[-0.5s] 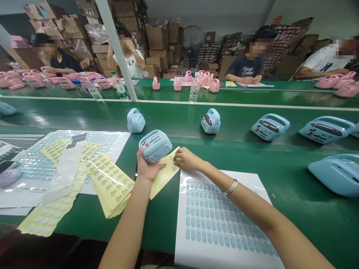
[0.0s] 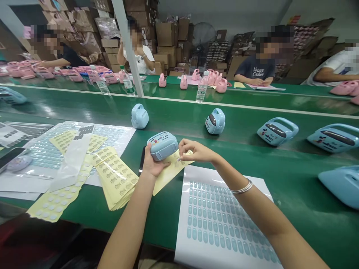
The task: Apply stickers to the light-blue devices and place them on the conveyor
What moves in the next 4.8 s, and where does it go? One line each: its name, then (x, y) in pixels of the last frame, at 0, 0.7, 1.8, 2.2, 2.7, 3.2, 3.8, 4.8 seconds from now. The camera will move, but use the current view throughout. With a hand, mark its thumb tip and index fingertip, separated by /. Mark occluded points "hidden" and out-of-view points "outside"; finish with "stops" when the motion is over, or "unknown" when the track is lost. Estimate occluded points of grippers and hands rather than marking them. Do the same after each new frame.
light-blue Mickey device: (163, 146) (163, 147) (168, 149) (159, 145) (158, 146) (159, 146) (161, 145) (194, 161)
left hand: (150, 142)/(159, 141) (151, 142)/(163, 143) (156, 144)/(166, 145) (147, 142)/(155, 141) (147, 142)/(155, 141) (147, 142)/(155, 141) (147, 142)/(157, 140) (180, 154)/(190, 155)
right hand: (179, 160)/(180, 160) (171, 147)/(173, 148) (172, 159)/(173, 163) (179, 147)/(181, 149) (172, 152)/(176, 152) (174, 153)/(176, 151) (186, 157)/(185, 157) (184, 263)/(177, 235)

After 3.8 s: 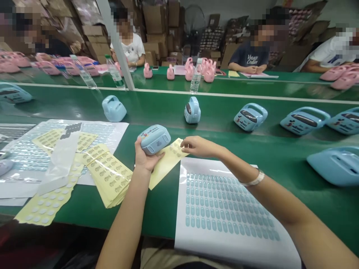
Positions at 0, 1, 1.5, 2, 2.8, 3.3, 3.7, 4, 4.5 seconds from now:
light-blue Mickey device: (154, 140) (189, 154) (191, 154) (170, 141) (169, 151) (169, 159) (172, 154) (172, 152) (172, 144)
left hand: (139, 137)/(150, 135) (175, 148)/(184, 149) (174, 151)/(187, 151) (152, 145)/(166, 142) unknown
right hand: (181, 151)/(180, 151) (184, 253)/(176, 228) unknown

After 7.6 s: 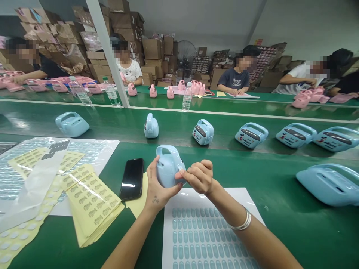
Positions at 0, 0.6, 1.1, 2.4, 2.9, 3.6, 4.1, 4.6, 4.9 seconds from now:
light-blue Mickey device: (170, 167) (171, 168) (169, 167) (162, 129) stops
light-blue Mickey device: (203, 132) (203, 132) (203, 132) (203, 132) (189, 135) (187, 175) (193, 182) (196, 200) (196, 200)
left hand: (180, 182)/(159, 158) (181, 182)/(160, 158) (179, 181)/(157, 157) (144, 161)/(155, 159) (167, 166)/(165, 160) (169, 164)/(176, 161) (174, 170)/(180, 169) (175, 188)/(185, 172) (176, 190)/(186, 171)
right hand: (177, 173)/(183, 175) (178, 173)/(183, 174) (175, 172)/(179, 173) (157, 116)/(161, 116) (191, 129)/(190, 121) outside outside (215, 214)/(213, 222) (213, 209)/(208, 215)

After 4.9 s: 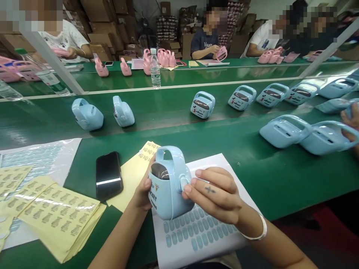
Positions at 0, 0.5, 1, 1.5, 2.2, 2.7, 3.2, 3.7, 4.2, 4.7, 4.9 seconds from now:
light-blue Mickey device: (170, 185) (168, 180) (163, 179) (150, 179) (156, 173) (161, 175) (157, 173) (148, 168) (93, 162) (92, 163) (89, 163)
left hand: (150, 179)/(163, 154) (152, 175)/(161, 150) (149, 173)/(155, 149) (131, 173)/(153, 158) (175, 197)/(133, 157) (170, 184)/(147, 170) (169, 179)/(147, 168) (171, 182)/(135, 161) (78, 162)/(98, 149) (80, 162)/(98, 152) (65, 168)/(95, 150)
right hand: (189, 186)/(186, 193) (189, 183)/(186, 183) (183, 180)/(187, 184) (178, 178)/(160, 172) (194, 148)/(164, 141) (168, 186)/(176, 181) (164, 180)/(174, 180) (166, 213)/(155, 170) (150, 159)/(147, 160) (142, 158)/(143, 158) (132, 152)/(137, 153)

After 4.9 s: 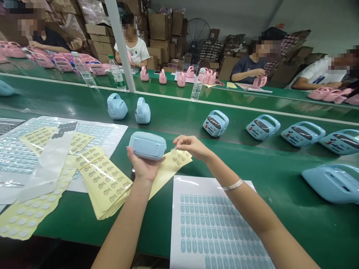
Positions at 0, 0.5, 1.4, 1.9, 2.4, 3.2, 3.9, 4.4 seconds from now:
light-blue Mickey device: (148, 146) (154, 147) (150, 146) (154, 147) (164, 120) (169, 116) stops
light-blue Mickey device: (215, 124) (215, 124) (215, 124) (215, 124) (215, 124) (201, 133) (155, 142) (155, 143)
left hand: (129, 144)/(146, 137) (137, 148)/(152, 139) (133, 147)/(145, 138) (134, 146)/(149, 136) (143, 144)/(151, 141) (162, 145)/(165, 144) (138, 144)/(156, 136) (139, 145)/(159, 139)
right hand: (173, 148)/(175, 150) (161, 147)/(164, 150) (173, 154)/(174, 154) (172, 146)/(168, 144) (162, 110)/(163, 109) (193, 122)/(187, 120) (176, 157)/(174, 158) (169, 149)/(170, 149)

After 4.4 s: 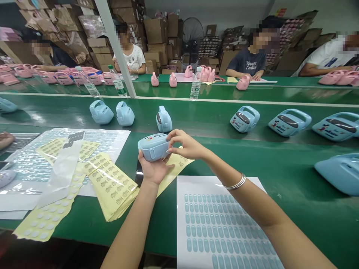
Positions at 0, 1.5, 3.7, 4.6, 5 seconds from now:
light-blue Mickey device: (154, 146) (172, 151) (217, 178) (218, 160) (211, 160)
left hand: (140, 149)/(160, 141) (144, 146)/(161, 137) (172, 167)/(189, 170) (175, 161)/(183, 152) (197, 183)/(180, 150)
right hand: (169, 151)/(170, 151) (185, 168)/(181, 159) (228, 188)/(229, 192) (222, 192)/(213, 152) (236, 166)/(200, 145)

